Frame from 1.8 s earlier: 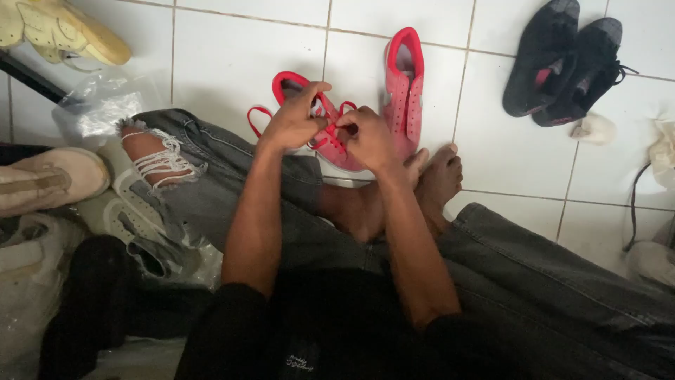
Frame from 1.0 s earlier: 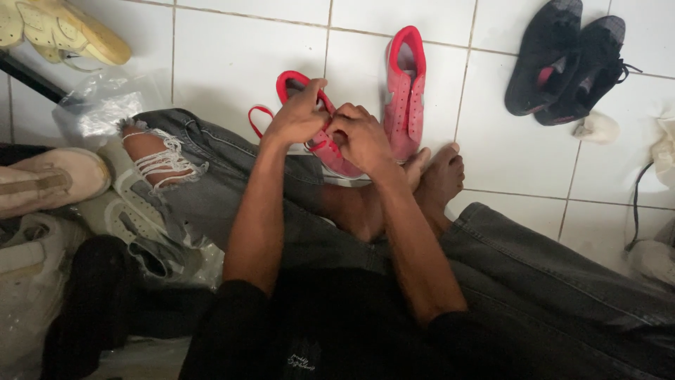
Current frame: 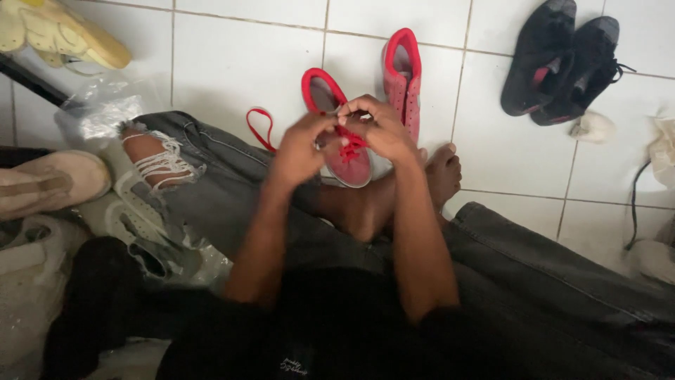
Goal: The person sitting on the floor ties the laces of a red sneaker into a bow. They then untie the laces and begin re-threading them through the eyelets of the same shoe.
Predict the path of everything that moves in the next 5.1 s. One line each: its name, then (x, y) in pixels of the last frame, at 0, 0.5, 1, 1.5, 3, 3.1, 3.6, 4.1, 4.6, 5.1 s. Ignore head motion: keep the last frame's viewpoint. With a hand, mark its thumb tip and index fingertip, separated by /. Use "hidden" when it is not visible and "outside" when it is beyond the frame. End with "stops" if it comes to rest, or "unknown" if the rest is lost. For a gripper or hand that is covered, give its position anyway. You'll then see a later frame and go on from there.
left hand: (344, 143)/(342, 123) (318, 127)/(317, 135) (313, 122)/(316, 132) (326, 141)/(329, 143) (323, 140)/(322, 147) (323, 140)/(323, 147) (330, 140)/(326, 134) (333, 143)/(329, 137) (332, 146)/(326, 146) (322, 150)/(315, 149)
right hand: (340, 122)/(340, 115) (380, 147)/(371, 139) (368, 126)/(373, 109) (360, 129)/(357, 122) (369, 124)/(364, 108) (368, 121)/(363, 105) (371, 122)/(356, 107) (376, 126)/(366, 101) (369, 121)/(356, 103) (370, 123)/(359, 114)

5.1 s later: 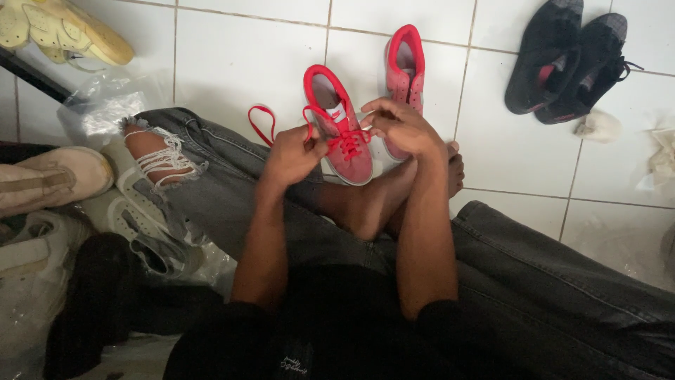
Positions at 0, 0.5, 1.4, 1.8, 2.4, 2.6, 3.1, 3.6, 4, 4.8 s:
left hand: (324, 147)/(317, 146) (320, 143)/(321, 151) (325, 139)/(322, 152) (339, 144)/(329, 142) (330, 145)/(325, 146) (327, 149)/(324, 147) (329, 137)/(322, 154) (334, 139)/(326, 144) (337, 139)/(329, 143) (335, 139)/(331, 137)
right hand: (374, 120)/(362, 111) (374, 118)/(368, 120) (353, 131)/(355, 137) (368, 136)/(362, 127) (363, 134)/(360, 129) (357, 132)/(361, 130) (357, 135)/(361, 132) (351, 140)/(349, 130) stops

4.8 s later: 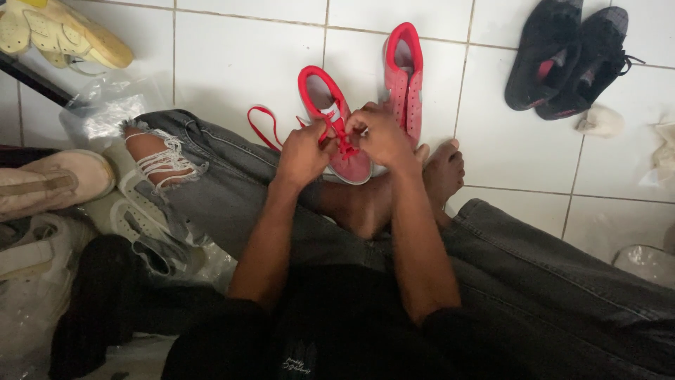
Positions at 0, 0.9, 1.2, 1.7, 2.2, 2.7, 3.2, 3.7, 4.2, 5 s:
left hand: (334, 139)/(330, 137) (340, 139)/(334, 137) (338, 140)/(331, 139) (337, 146)/(329, 136) (341, 150)/(331, 142) (336, 149)/(331, 143) (332, 148)/(328, 146) (334, 142)/(327, 143) (330, 138)/(325, 146) (315, 137)/(314, 140)
right hand: (351, 138)/(347, 130) (362, 128)/(360, 124) (359, 130)/(356, 122) (360, 127)/(363, 121) (354, 132)/(358, 127) (359, 123)/(362, 116) (357, 131)/(358, 136) (351, 134)/(353, 128) (351, 135)/(346, 130) (343, 138)/(348, 132)

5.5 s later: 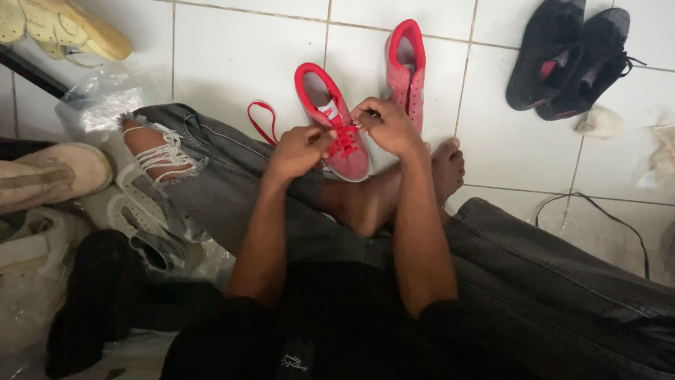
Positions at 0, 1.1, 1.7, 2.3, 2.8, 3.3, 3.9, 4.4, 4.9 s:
red sneaker with laces: (331, 122) (334, 122) (338, 109) stops
red shoelace: (341, 138) (338, 138) (330, 122) (331, 129) (338, 123) (345, 123) (348, 126) stops
left hand: (336, 135)/(330, 151) (313, 137)/(309, 142) (296, 118)/(294, 117) (322, 144)/(319, 142) (314, 124)/(318, 118) (318, 122)/(314, 108) (314, 122)/(312, 120) (321, 125)/(317, 119) (308, 103)/(310, 95)
right hand: (360, 116)/(353, 115) (346, 105)/(351, 93) (356, 99)/(363, 88) (347, 118)/(344, 115) (352, 107)/(352, 95) (373, 96)/(382, 119) (394, 125)/(396, 114) (399, 129)/(406, 129) (374, 108)/(372, 95)

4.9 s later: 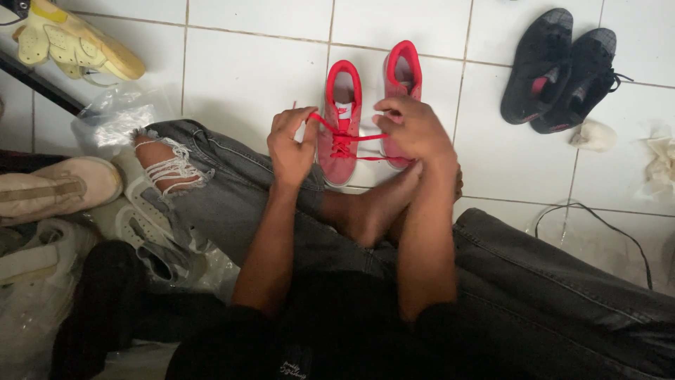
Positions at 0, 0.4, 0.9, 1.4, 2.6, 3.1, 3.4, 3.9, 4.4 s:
left hand: (314, 116)/(316, 109) (320, 117)/(320, 109) (288, 110)/(285, 98) (281, 113)/(280, 102) (309, 124)/(316, 112) (343, 122)/(330, 121) (336, 123)/(332, 121) (327, 126)/(329, 122) (327, 125)/(329, 121)
right hand: (376, 121)/(374, 109) (326, 128)/(322, 105) (357, 138)/(358, 132) (379, 148)/(364, 138) (455, 78)/(454, 74) (357, 124)/(357, 118) (350, 127)/(347, 120) (350, 132)/(343, 128) (350, 131)/(340, 126)

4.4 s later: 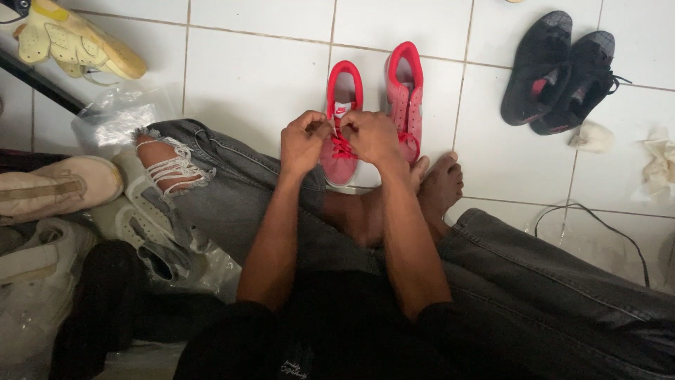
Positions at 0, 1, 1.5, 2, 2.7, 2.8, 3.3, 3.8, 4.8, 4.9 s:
left hand: (327, 125)/(329, 121) (307, 124)/(310, 123) (328, 127)/(323, 120) (320, 126)/(324, 131) (307, 124)/(307, 118) (325, 140)/(324, 131) (312, 130)/(312, 143) (297, 123)/(298, 136) (311, 135)/(312, 135) (313, 136)/(312, 137)

